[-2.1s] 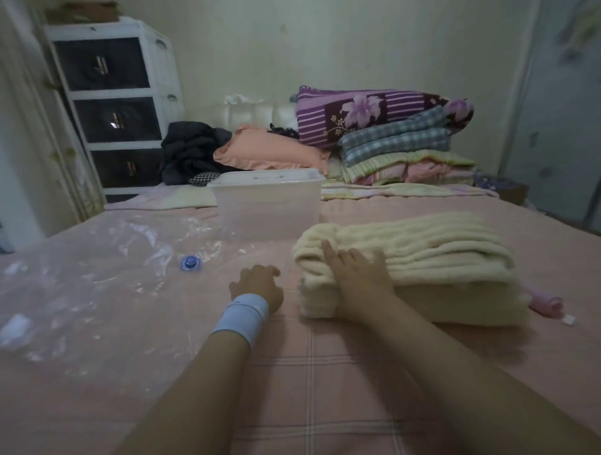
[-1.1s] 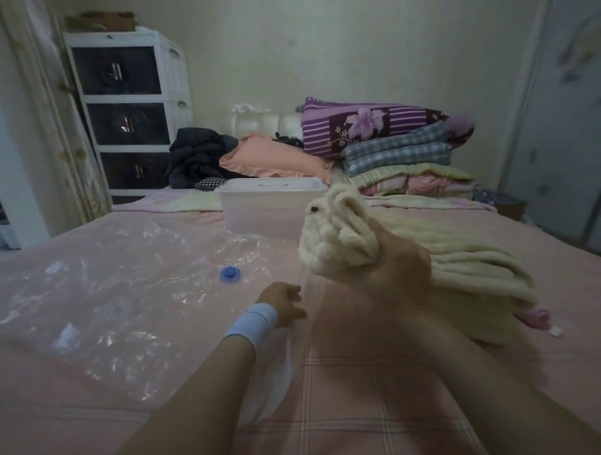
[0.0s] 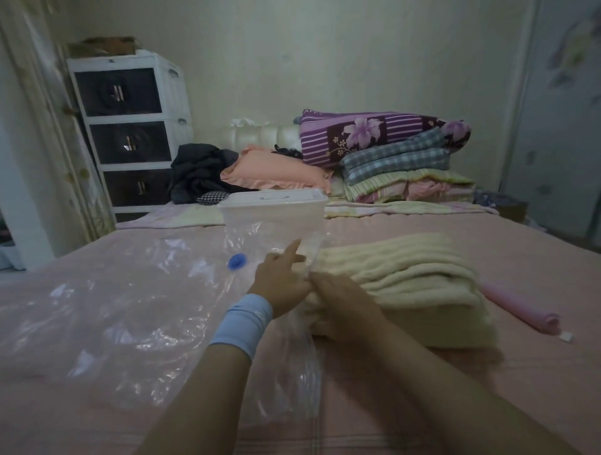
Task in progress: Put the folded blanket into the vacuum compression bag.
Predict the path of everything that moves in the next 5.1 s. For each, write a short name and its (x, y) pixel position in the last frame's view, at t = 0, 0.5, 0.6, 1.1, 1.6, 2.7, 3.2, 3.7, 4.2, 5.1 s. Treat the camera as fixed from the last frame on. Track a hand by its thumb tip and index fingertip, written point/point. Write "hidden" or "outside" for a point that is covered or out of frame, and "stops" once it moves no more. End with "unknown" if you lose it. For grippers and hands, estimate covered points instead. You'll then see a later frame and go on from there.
cream folded blanket: (394, 289) (383, 289) (373, 285) (286, 289) (281, 289) (221, 288) (219, 293) (273, 294) (352, 328) (360, 334)
clear vacuum bag with blue valve: (164, 314) (180, 313) (179, 314) (155, 324) (156, 327) (119, 322) (104, 324) (151, 311) (235, 303) (256, 296)
left hand: (308, 280)/(302, 240) (321, 264)/(332, 253) (328, 259)/(339, 251) (300, 266)/(311, 255) (306, 263)/(319, 252) (274, 283)/(268, 254) (261, 295)/(244, 266) (305, 304)/(281, 264) (317, 282)/(302, 283) (362, 298)/(318, 274)
right hand: (318, 325)/(312, 276) (386, 340)/(384, 289) (381, 313)/(382, 278) (309, 324)/(309, 280) (336, 305)/(339, 270) (297, 276)/(298, 270) (298, 338)/(265, 272) (334, 298)/(321, 291) (381, 274)/(374, 254) (376, 281)/(372, 278)

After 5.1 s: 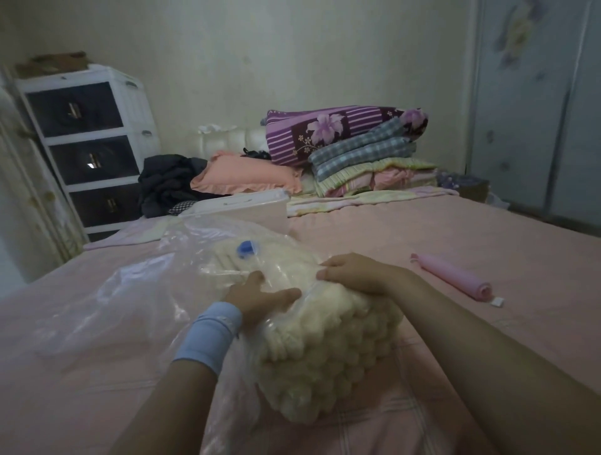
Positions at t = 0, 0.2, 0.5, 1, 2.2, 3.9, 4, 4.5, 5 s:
cream folded blanket: (305, 324) (337, 324) (372, 319) (364, 313) (363, 303) (354, 263) (354, 262) (352, 271) (354, 271)
clear vacuum bag with blue valve: (202, 300) (249, 279) (308, 262) (301, 273) (325, 277) (314, 250) (320, 249) (312, 259) (322, 264)
left hand: (300, 290)/(266, 273) (329, 295)/(307, 261) (375, 288)/(351, 234) (397, 331)/(380, 265) (376, 320)/(379, 294) (298, 309)/(302, 311) (298, 318)/(300, 332) (379, 292)/(390, 243) (396, 330)/(412, 312)
right hand: (315, 272)/(317, 270) (355, 280)/(359, 268) (410, 283)/(425, 271) (411, 280)/(404, 260) (399, 344)/(385, 283) (339, 297)/(320, 286) (333, 318)/(313, 301) (421, 288)/(421, 250) (439, 312)/(432, 298)

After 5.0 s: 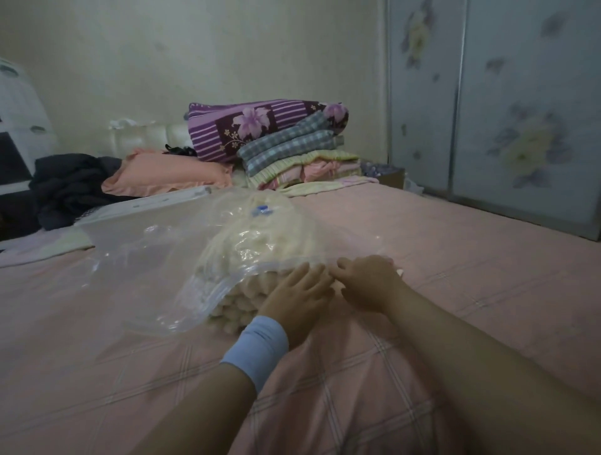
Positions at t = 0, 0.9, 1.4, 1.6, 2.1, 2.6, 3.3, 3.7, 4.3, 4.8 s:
cream folded blanket: (265, 261) (280, 253) (267, 259) (264, 263) (272, 247) (273, 230) (218, 64) outside outside outside
clear vacuum bag with blue valve: (235, 258) (250, 246) (238, 249) (237, 254) (249, 239) (256, 224) (191, 66) outside outside outside
left hand: (308, 313)/(322, 294) (338, 283)/(354, 264) (230, 284)/(241, 239) (217, 325)/(241, 278) (211, 298)/(217, 247) (203, 270)/(225, 256) (197, 8)/(216, 31) outside outside outside
right hand: (348, 290)/(342, 277) (351, 283)/(351, 277) (304, 278)/(301, 279) (300, 295)/(291, 282) (259, 295)/(249, 264) (256, 272)/(252, 250) (231, 46)/(260, 48) outside outside outside

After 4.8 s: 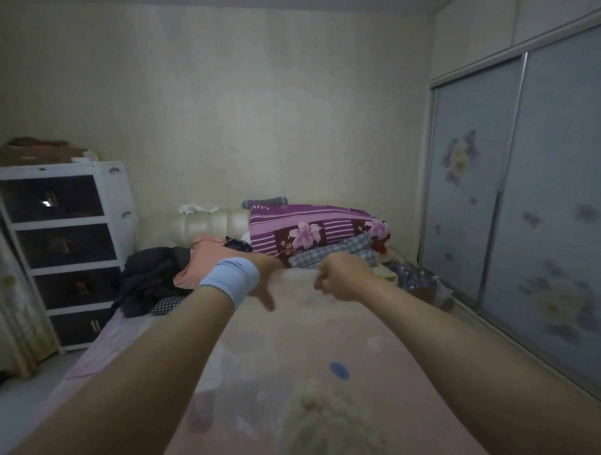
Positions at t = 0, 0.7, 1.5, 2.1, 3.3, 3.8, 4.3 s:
cream folded blanket: (331, 422) (292, 436) (285, 439) (277, 434) outside outside outside
clear vacuum bag with blue valve: (310, 361) (286, 365) (284, 371) (286, 383) outside outside outside
left hand: (269, 304)/(272, 279) (256, 282)/(254, 276) (263, 316)/(271, 319) (232, 347)/(244, 347) outside outside outside/(249, 446)
right hand: (318, 283)/(317, 285) (298, 293)/(313, 295) (287, 282)/(258, 246) (307, 313)/(294, 293) (337, 439)/(336, 440) outside/(300, 437) outside/(294, 439)

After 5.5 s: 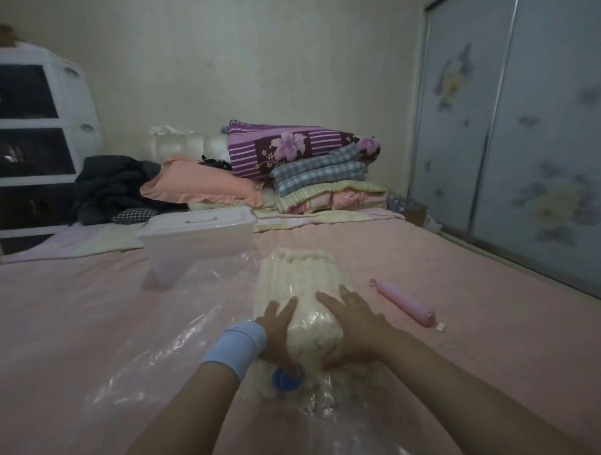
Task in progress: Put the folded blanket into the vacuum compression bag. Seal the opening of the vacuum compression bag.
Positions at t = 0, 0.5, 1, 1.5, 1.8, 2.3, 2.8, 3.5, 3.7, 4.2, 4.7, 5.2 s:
cream folded blanket: (308, 314) (319, 265) (324, 263) (340, 272) (340, 272) (340, 272) (334, 275) (325, 278) stops
clear vacuum bag with blue valve: (268, 352) (302, 302) (307, 308) (310, 325) (319, 320) (320, 326) (311, 336) (317, 334) (314, 347) (312, 358) (300, 368) (293, 385)
small white sealing clip: (440, 326) (440, 326) (440, 326) (440, 326) hidden hidden hidden (255, 346) (235, 357) (165, 400) outside outside
left hand: (301, 374)/(296, 294) (330, 303)/(314, 250) (342, 291)/(336, 268) (402, 373)/(383, 327) (419, 359)/(414, 334) (403, 329)/(404, 308) (324, 337)/(323, 336) (263, 352)/(263, 352) (239, 380)/(239, 385) (168, 407)/(179, 400) outside outside
right hand: (322, 367)/(319, 290) (340, 296)/(331, 252) (353, 303)/(349, 263) (417, 364)/(416, 328) (445, 321)/(440, 311) (440, 308)/(432, 307) (328, 331)/(325, 331) (304, 346)/(308, 311) (269, 364)/(271, 321) outside/(191, 412) outside/(168, 448) outside

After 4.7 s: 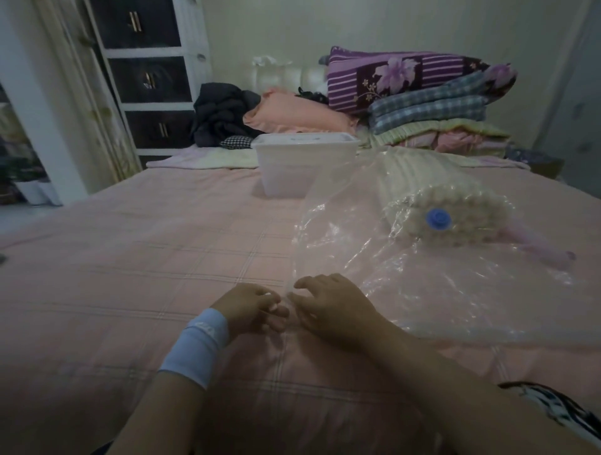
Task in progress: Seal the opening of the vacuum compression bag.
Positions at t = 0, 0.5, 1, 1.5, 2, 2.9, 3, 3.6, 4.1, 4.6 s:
small white sealing clip: (273, 306) (266, 306) (257, 305) (263, 296) (267, 299) (278, 301) (280, 300) (284, 298) hidden hidden
left hand: (277, 301)/(284, 306) (276, 303)/(269, 310) (267, 298)/(269, 300) (264, 290)/(272, 291) (269, 293)/(274, 294) (279, 301)/(284, 301) (282, 301)/(284, 301) (285, 297)/(289, 299) (282, 307)/(287, 307) (282, 310)/(285, 311)
right hand: (298, 307)/(291, 295) (282, 318)/(296, 315) (282, 302)/(279, 315) (279, 296)/(273, 305) (285, 294)/(278, 307) (286, 300)/(282, 308) (286, 298)/(284, 310) (293, 295)/(289, 308) (279, 307)/(277, 318) (284, 307)/(281, 318)

